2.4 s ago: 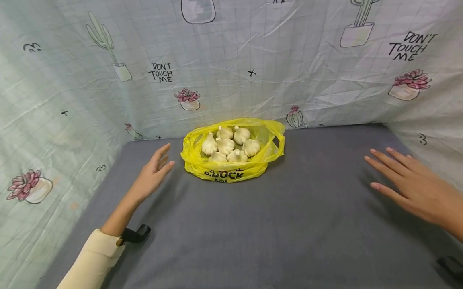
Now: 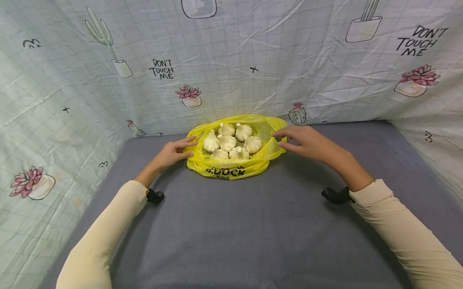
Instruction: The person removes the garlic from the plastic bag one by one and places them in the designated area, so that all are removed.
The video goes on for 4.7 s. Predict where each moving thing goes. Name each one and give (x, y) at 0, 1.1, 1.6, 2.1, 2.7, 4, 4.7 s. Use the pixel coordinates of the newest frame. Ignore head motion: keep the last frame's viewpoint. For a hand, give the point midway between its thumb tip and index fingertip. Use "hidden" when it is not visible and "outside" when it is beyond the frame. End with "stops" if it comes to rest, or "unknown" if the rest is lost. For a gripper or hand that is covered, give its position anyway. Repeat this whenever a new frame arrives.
white garlic bulb: (253, 144) (253, 144) (253, 144) (253, 145) (254, 141) (271, 129) (299, 123)
right hand: (274, 141) (247, 135) (244, 138) (247, 141) (249, 136) (271, 123) (300, 117)

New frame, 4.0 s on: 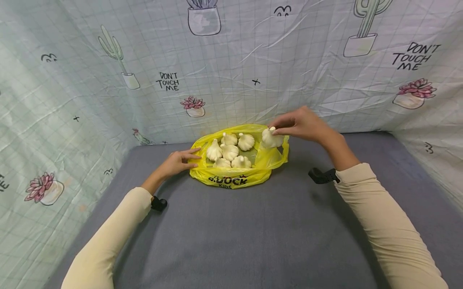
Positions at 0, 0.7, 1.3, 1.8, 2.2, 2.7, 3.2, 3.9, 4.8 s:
white garlic bulb: (271, 138) (298, 132) (311, 133) (322, 135) (323, 137) (323, 140) (322, 144) stops
right hand: (272, 132) (300, 126) (313, 127) (324, 128) (325, 130) (324, 132) (323, 136) (320, 128) (282, 143)

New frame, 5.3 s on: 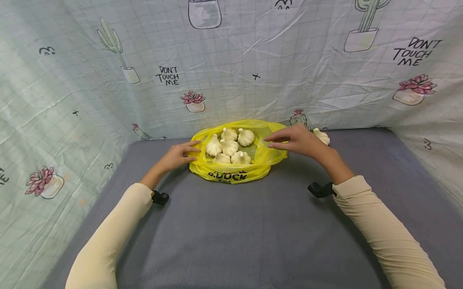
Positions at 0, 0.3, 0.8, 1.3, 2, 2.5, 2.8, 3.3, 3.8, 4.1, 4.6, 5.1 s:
white garlic bulb: (240, 158) (240, 158) (240, 158) (240, 158) (240, 158) (242, 159) (245, 159) (245, 157) (249, 154) (251, 153) (257, 149) (264, 147)
right hand: (268, 144) (261, 146) (257, 148) (249, 149) (245, 152) (240, 157) (240, 157) (240, 153) (242, 149) (245, 147) (253, 144) (262, 142)

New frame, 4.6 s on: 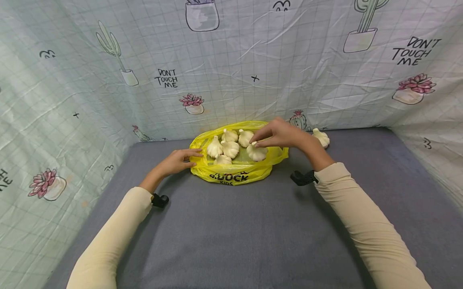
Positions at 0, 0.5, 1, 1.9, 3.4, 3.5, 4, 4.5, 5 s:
white garlic bulb: (257, 151) (264, 149) (272, 149) (290, 150) (321, 141) (322, 140) (329, 136) (338, 136) (343, 135)
left hand: (199, 161) (199, 161) (199, 161) (198, 160) (197, 153) stops
right hand: (252, 146) (262, 143) (272, 143) (291, 144) (325, 136) (326, 135) (333, 128) (342, 127) (347, 126)

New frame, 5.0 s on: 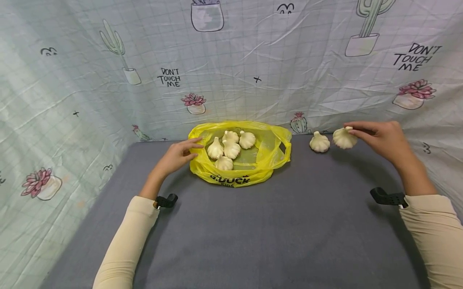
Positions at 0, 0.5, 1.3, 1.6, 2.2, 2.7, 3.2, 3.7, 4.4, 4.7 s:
right hand: (348, 129) (347, 130) (345, 132) (344, 135) (342, 136) (339, 136) (340, 135) (327, 133) (301, 139) (293, 140)

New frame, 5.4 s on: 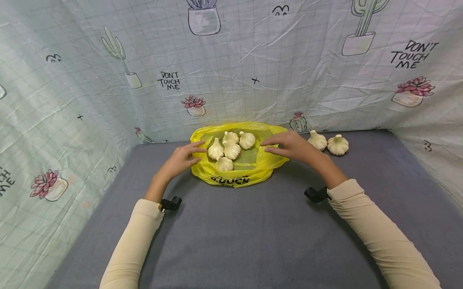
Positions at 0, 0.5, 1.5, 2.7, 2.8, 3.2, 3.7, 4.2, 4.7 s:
white garlic bulb: (224, 165) (224, 165) (224, 165) (224, 163) (224, 163) (226, 163) (227, 163) (234, 160) (245, 157)
right hand: (263, 148) (242, 156) (221, 158) (213, 161) (213, 161) (217, 160) (219, 161) (229, 159) (237, 152)

